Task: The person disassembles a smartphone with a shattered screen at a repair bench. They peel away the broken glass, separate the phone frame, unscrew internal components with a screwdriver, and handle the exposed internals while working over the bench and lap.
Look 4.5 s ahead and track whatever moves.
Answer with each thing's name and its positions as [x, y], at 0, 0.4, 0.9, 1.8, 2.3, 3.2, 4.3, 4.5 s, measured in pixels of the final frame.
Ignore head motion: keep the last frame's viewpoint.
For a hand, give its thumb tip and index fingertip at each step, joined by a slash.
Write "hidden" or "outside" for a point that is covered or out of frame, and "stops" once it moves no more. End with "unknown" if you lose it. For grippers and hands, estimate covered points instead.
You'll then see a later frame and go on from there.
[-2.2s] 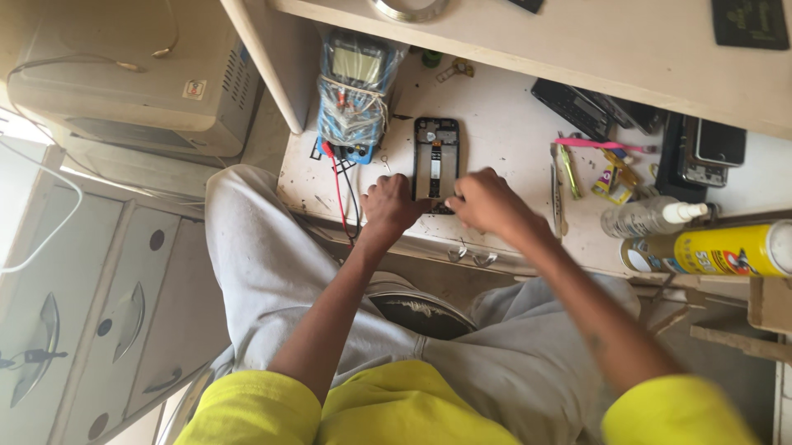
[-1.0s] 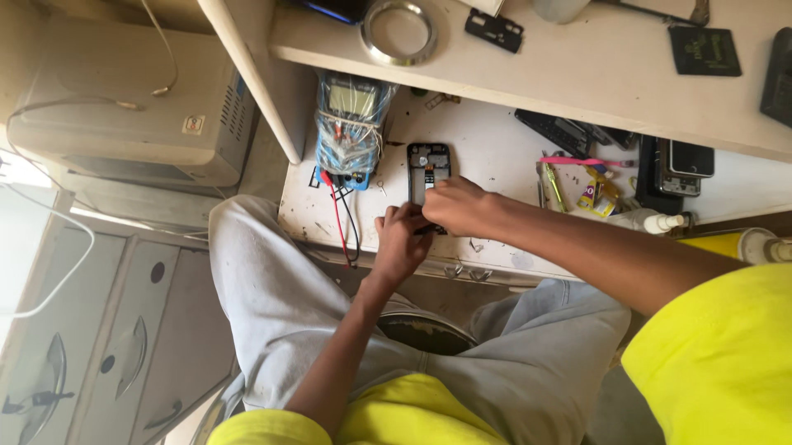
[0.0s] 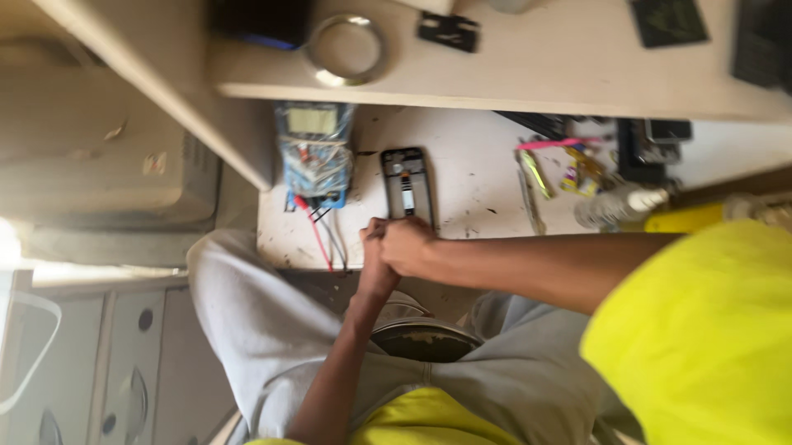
opened black smartphone frame: [407, 194] [398, 192] [400, 192] [400, 192] [400, 189] [403, 190] [397, 182] [397, 180]
left hand: [410, 249]/[408, 232] [398, 245]/[395, 235] [401, 251]/[399, 235] [410, 239]/[409, 231] [400, 238]/[401, 228] [414, 233]/[413, 226] [418, 219]/[411, 213] [405, 213]/[399, 207]
right hand: [412, 255]/[411, 249] [405, 245]/[405, 247] [404, 251]/[406, 245] [424, 231]/[432, 241] [416, 233]/[420, 231] [419, 218]/[442, 225] [430, 214]/[422, 206] [408, 217]/[406, 211]

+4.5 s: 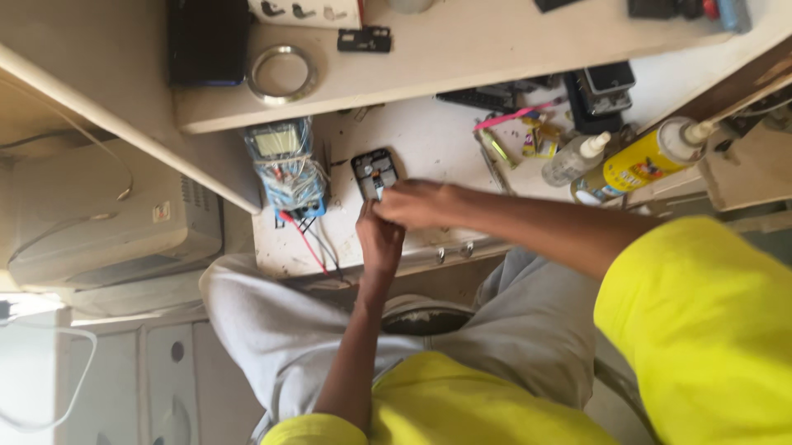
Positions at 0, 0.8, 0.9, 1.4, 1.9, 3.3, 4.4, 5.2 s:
small silver screwdriver: hidden hidden hidden hidden hidden hidden [434, 231] [440, 262]
left hand: [394, 216]/[387, 211] [385, 210]/[381, 208] [389, 211]/[379, 209] [392, 222]/[390, 218] [396, 222]/[395, 213] [386, 232]/[388, 222] [390, 237]/[387, 225] [391, 244]/[388, 229]
right hand: [398, 219]/[394, 213] [382, 222]/[376, 213] [385, 220]/[381, 215] [394, 217]/[398, 216] [402, 217]/[403, 211] [399, 216]/[400, 214] [431, 235]/[440, 234] [430, 263]/[435, 266]

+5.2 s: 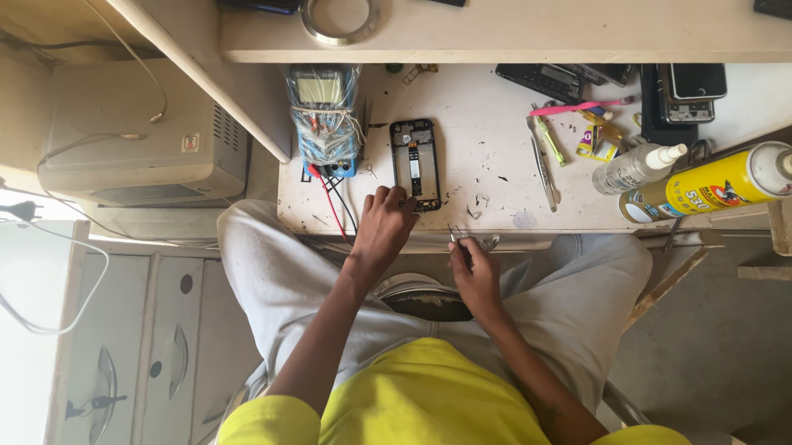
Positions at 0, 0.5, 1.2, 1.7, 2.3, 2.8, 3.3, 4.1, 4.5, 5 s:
small silver screwdriver: [460, 247] [457, 247] [456, 247] [452, 235] [452, 228] [443, 235] [440, 230] [438, 227] [447, 210] [445, 204]
left hand: [414, 219]/[414, 203] [404, 214]/[408, 209] [401, 212]/[403, 211] [408, 219]/[406, 217] [405, 221]/[408, 215] [412, 223]/[415, 214] [402, 209]/[397, 194] [405, 212]/[403, 194] [416, 213]/[404, 188] [415, 208]/[405, 187]
right hand: [450, 246]/[454, 251] [449, 248]/[451, 252] [447, 246]/[450, 251] [443, 237]/[446, 241] [440, 223]/[439, 210] [444, 222]/[438, 207] [440, 226]/[441, 206] [438, 222]/[438, 200] [442, 219]/[446, 212] [435, 204]/[435, 196]

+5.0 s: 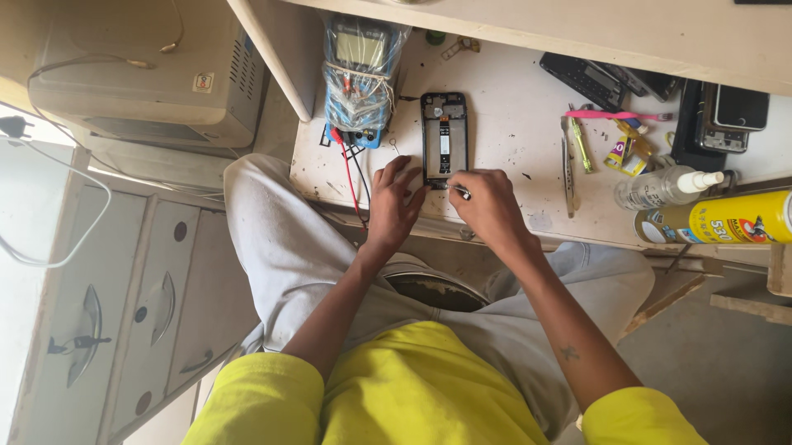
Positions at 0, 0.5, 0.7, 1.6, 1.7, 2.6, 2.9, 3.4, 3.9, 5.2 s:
opened black smartphone frame: [444, 140] [442, 141] [442, 141] [441, 140] [441, 139] [438, 137] [434, 134] [429, 130] [433, 134] [433, 137]
small silver screwdriver: [459, 190] [447, 187] [448, 183] [446, 176] [447, 176] hidden hidden hidden hidden hidden
left hand: [426, 189]/[420, 166] [422, 191]/[419, 169] [423, 191]/[419, 168] [421, 189]/[417, 167] [422, 189]/[418, 167] [415, 187]/[412, 166] [408, 189]/[400, 185] [410, 174]/[404, 173] [402, 180]/[403, 179] [404, 185]/[403, 169]
right hand: [449, 189]/[451, 181] [441, 186]/[443, 189] [442, 186]/[444, 189] [441, 180]/[442, 178] [442, 181]/[444, 183] [430, 169]/[435, 175] [401, 170]/[397, 166] [409, 166]/[403, 160] [400, 160]/[402, 157] [410, 174]/[407, 172]

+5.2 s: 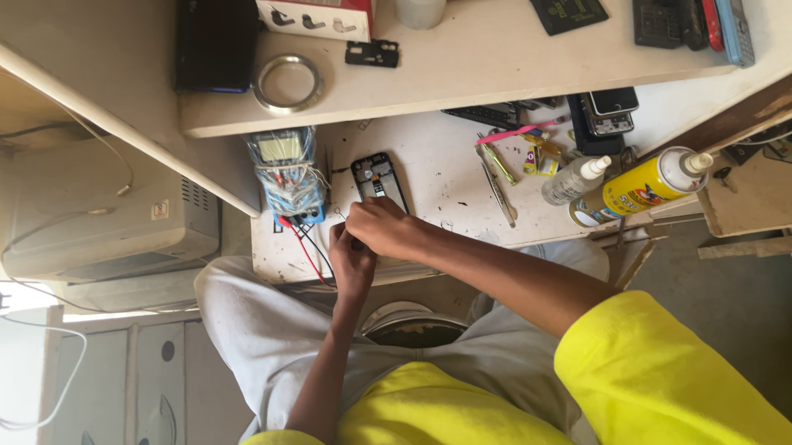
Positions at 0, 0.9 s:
left hand: [368, 242]/[363, 228] [403, 286]/[371, 240]

